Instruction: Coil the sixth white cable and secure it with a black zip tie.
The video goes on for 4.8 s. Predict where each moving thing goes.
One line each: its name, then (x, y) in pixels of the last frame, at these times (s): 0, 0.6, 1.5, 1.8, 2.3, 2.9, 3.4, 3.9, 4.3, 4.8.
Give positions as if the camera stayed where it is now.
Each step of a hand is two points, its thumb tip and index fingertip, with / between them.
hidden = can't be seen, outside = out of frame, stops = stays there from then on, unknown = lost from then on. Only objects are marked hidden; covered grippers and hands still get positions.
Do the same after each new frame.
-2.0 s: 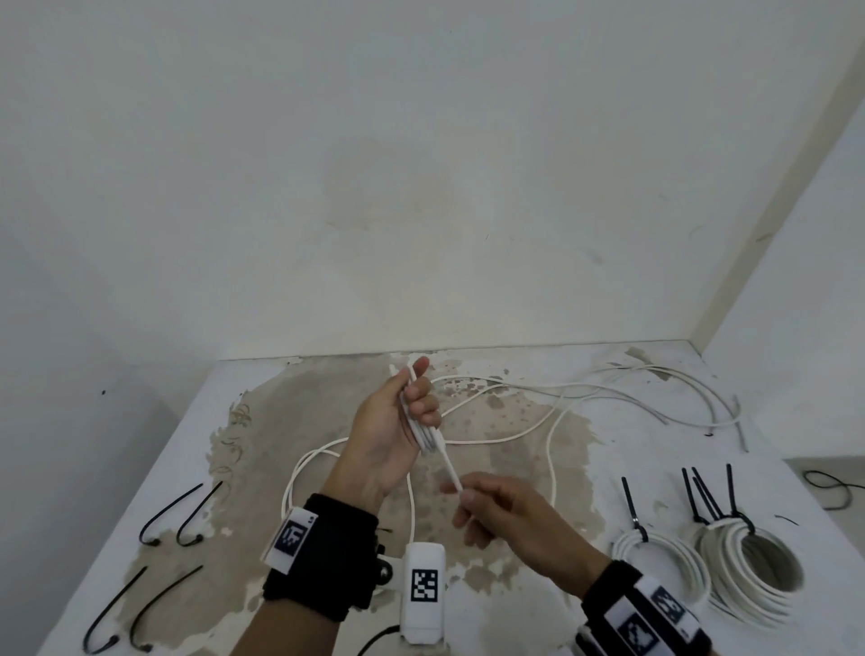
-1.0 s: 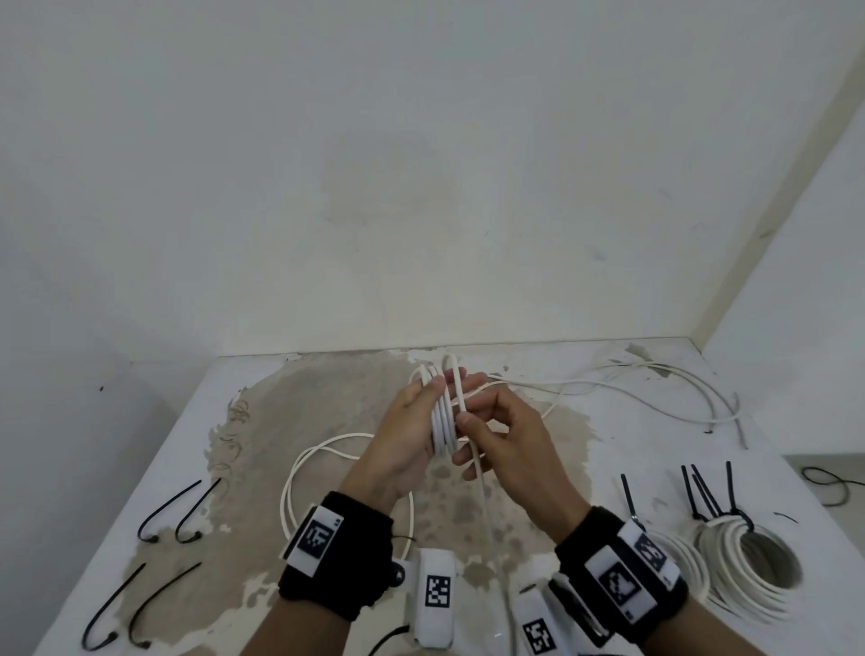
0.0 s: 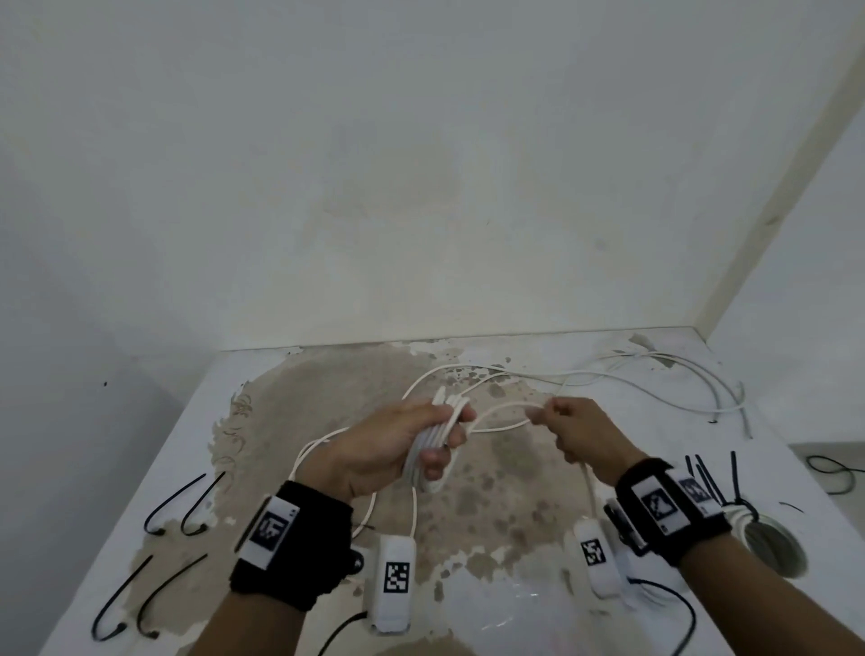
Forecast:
white cable (sixth): (434, 430) (457, 420) (493, 440) (490, 436) (485, 451) (481, 484) (479, 490) (495, 497) (494, 472) (429, 415)
left hand: (452, 411)/(474, 421) (454, 378)/(484, 382) (466, 390)/(477, 406) (461, 382)/(472, 400) (462, 371)/(469, 395) (486, 401)/(492, 427) (476, 383)/(493, 386) (499, 406)/(496, 373) (484, 409)/(499, 415) (381, 390)/(405, 392)
right hand: (531, 408)/(540, 431) (480, 414)/(475, 416) (533, 411)/(524, 385) (539, 403)/(514, 379) (510, 438)/(494, 392) (501, 445)/(484, 405) (493, 439)/(480, 407) (506, 417)/(487, 429) (527, 409)/(496, 410) (510, 436)/(495, 416)

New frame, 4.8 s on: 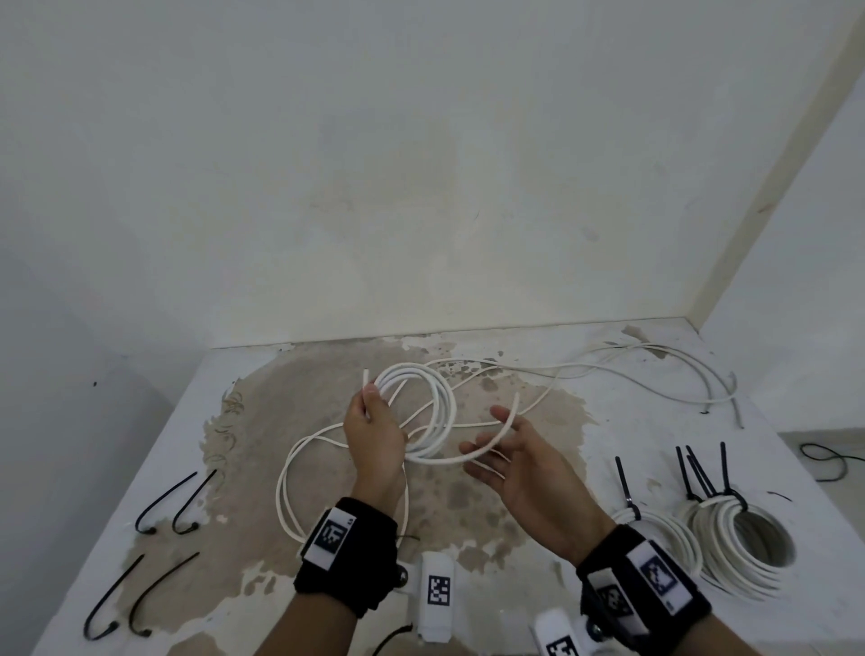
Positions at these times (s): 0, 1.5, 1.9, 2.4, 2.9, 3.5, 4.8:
white cable (sixth): (416, 411) (456, 452) (472, 454) (468, 459) (473, 470) (483, 480) (446, 469)
left hand: (368, 386)/(392, 388) (415, 392)/(440, 391) (439, 395)/(472, 399) (440, 399)/(453, 427) (456, 410)/(473, 425) (466, 412)/(491, 414) (427, 403)/(430, 438)
right hand: (497, 432)/(483, 411) (492, 406)/(466, 392) (503, 396)/(477, 401) (502, 414)/(472, 400) (500, 409)/(473, 415) (499, 412)/(483, 451) (476, 425)/(464, 454)

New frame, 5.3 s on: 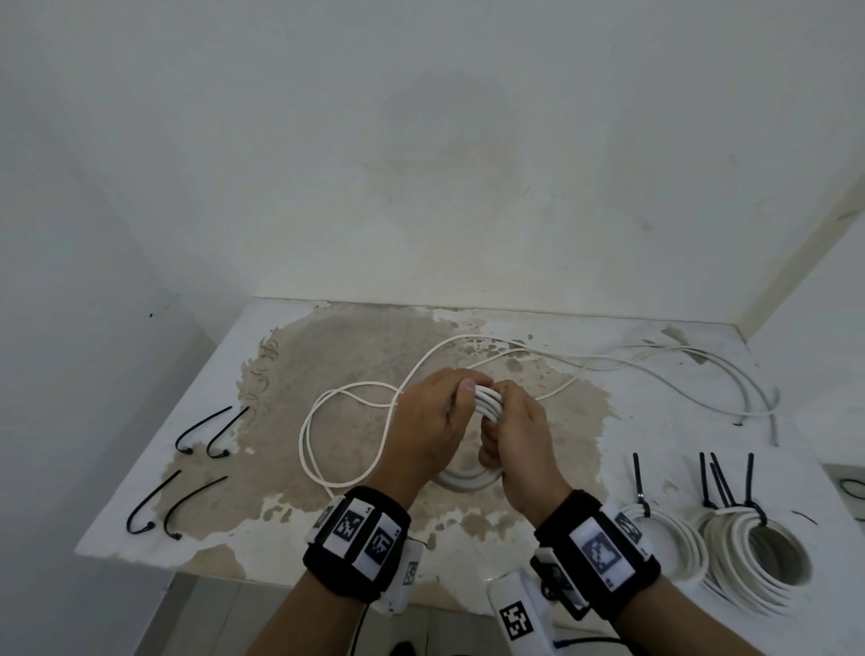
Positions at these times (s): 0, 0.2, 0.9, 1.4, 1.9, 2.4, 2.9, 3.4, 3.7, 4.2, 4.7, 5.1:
white cable (sixth): (470, 436) (468, 436) (440, 456) (436, 480) (409, 480) (454, 440) (515, 389) (541, 379) (533, 357) (533, 357) (522, 364) (515, 385)
black zip tie: (185, 498) (185, 498) (185, 498) (185, 498) (188, 492) (381, 490) (501, 454) (525, 402) (498, 395) (496, 392) (518, 379) (516, 394)
left hand: (463, 376)/(483, 378) (460, 376)/(478, 384) (435, 383)/(465, 399) (211, 510)/(218, 499) (194, 529)/(194, 527) (396, 433)/(401, 449) (490, 401)/(494, 428) (507, 391)/(528, 407) (500, 368)/(525, 376) (516, 359)/(535, 379) (519, 369)/(529, 373) (522, 375)/(534, 393)
right hand: (503, 391)/(486, 415) (493, 395)/(470, 421) (448, 399)/(440, 433) (425, 446)/(423, 485) (408, 442)/(416, 482) (457, 406)/(453, 442) (499, 390)/(500, 434) (516, 396)/(517, 433) (506, 377)/(517, 403) (527, 376)/(532, 375) (533, 365)/(534, 385) (524, 386)/(518, 376)

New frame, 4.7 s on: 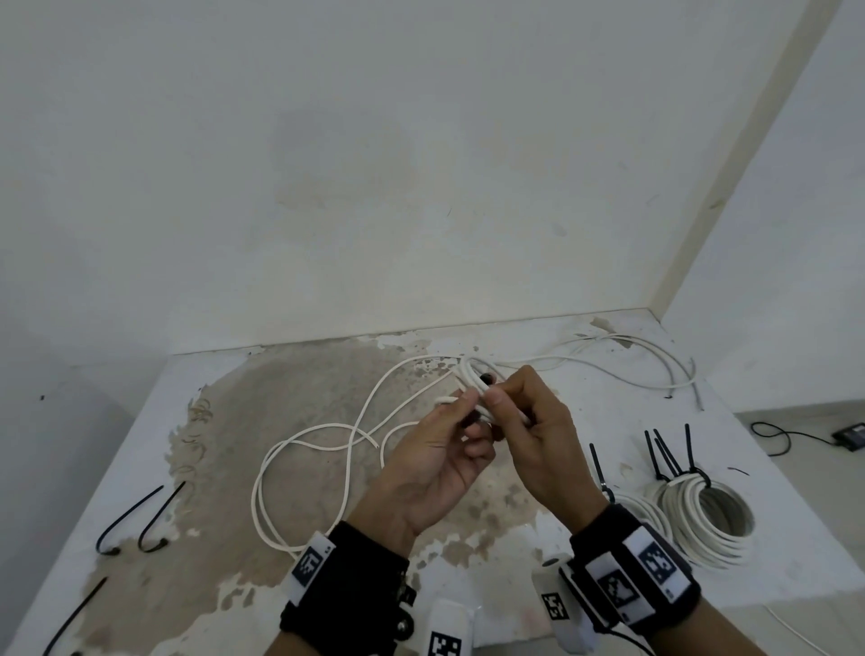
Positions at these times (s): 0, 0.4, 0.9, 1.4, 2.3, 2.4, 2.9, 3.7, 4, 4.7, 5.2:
white cable (sixth): (480, 387) (476, 408) (496, 421) (491, 429) (469, 410) (468, 408) (471, 410) (473, 434) (474, 442) (482, 461) (502, 472)
black zip tie: (478, 403) (479, 419) (491, 430) (482, 408) (476, 403) (475, 402) (475, 395) (465, 413) (477, 404) (483, 411) (498, 389)
left hand: (478, 393)/(488, 394) (481, 398)/(495, 412) (488, 442)/(484, 414) (479, 415)/(486, 442) (466, 411)/(474, 447) (470, 407)/(482, 443) (467, 398)/(456, 409) (461, 371)/(461, 382) (464, 370)/(480, 395) (482, 387)/(472, 419) (491, 392)/(487, 423)
right hand: (490, 387)/(495, 407) (484, 409)/(477, 398) (510, 401)/(502, 396) (500, 402)/(482, 398) (486, 405)/(468, 393) (485, 407)/(468, 394) (475, 409)/(465, 410) (473, 423)/(459, 426) (487, 414)/(470, 427) (500, 371)/(473, 391) (500, 372)/(490, 386)

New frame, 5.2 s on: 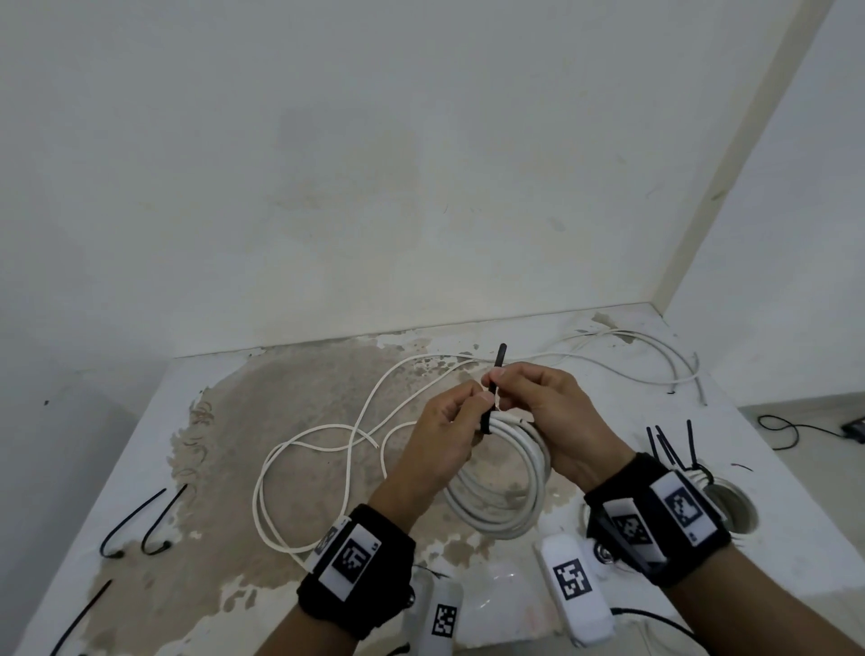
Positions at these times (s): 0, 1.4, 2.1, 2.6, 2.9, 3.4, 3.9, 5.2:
white cable (sixth): (497, 473) (502, 436) (511, 463) (525, 489) (528, 492) (570, 498) (618, 526) (612, 518)
black zip tie: (492, 390) (505, 367) (512, 383) (521, 418) (518, 432) (551, 422) (586, 453) (593, 465)
left hand: (486, 392)/(481, 424) (486, 368)/(506, 424) (491, 391)/(498, 433) (503, 414)/(500, 443) (505, 425)/(503, 439) (543, 432)/(551, 453) (592, 460)/(599, 488) (547, 474)/(554, 485)
right hand: (495, 372)/(485, 386) (505, 362)/(512, 384) (517, 379)/(510, 408) (520, 419)/(518, 444) (519, 430)/(516, 452) (570, 446)/(563, 446) (612, 475)/(604, 473) (590, 527)/(592, 498)

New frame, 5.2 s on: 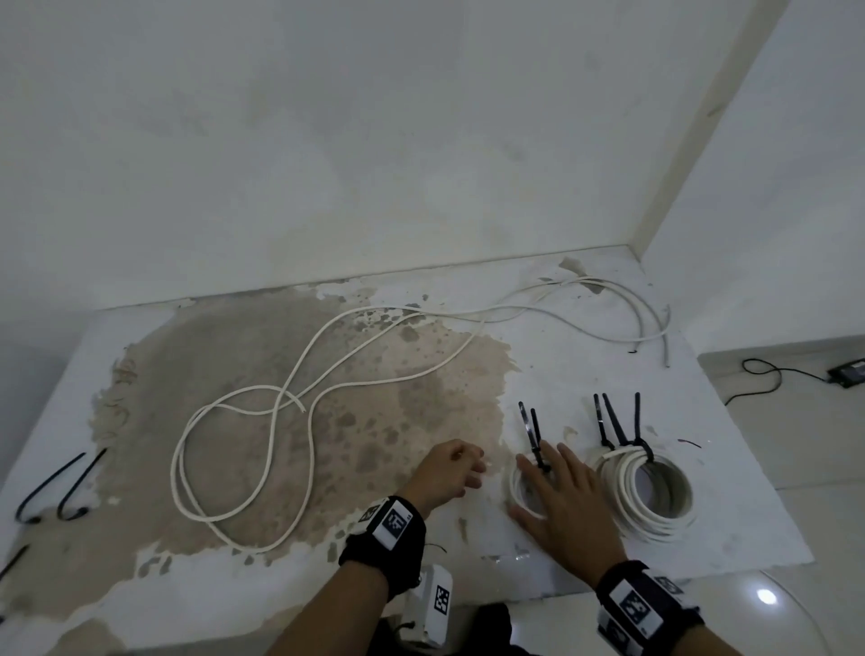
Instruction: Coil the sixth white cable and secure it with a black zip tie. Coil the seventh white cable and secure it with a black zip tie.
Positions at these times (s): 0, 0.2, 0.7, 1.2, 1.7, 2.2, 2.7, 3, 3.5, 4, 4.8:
white cable (seventh): (318, 333) (318, 333) (318, 333) (289, 360) (246, 384) (228, 506) (262, 393) (221, 387) (231, 402) (253, 472) (263, 370)
left hand: (472, 448)/(482, 458) (393, 455)/(407, 458) (222, 423)/(222, 410) (232, 396)/(229, 397) (177, 384)/(198, 386) (142, 379)/(158, 376) (179, 410)/(218, 397) (188, 377)/(230, 369) (188, 358)/(222, 351) (110, 335)/(125, 323) (223, 348)/(260, 344)
right hand: (511, 504)/(524, 468) (516, 500)/(530, 474) (514, 514)/(534, 487) (483, 491)/(506, 469) (276, 459)/(285, 445) (262, 527)/(259, 555) (274, 339)/(275, 374) (195, 403)/(188, 424) (207, 429)/(197, 449) (340, 546)/(357, 567) (240, 391)/(225, 420)

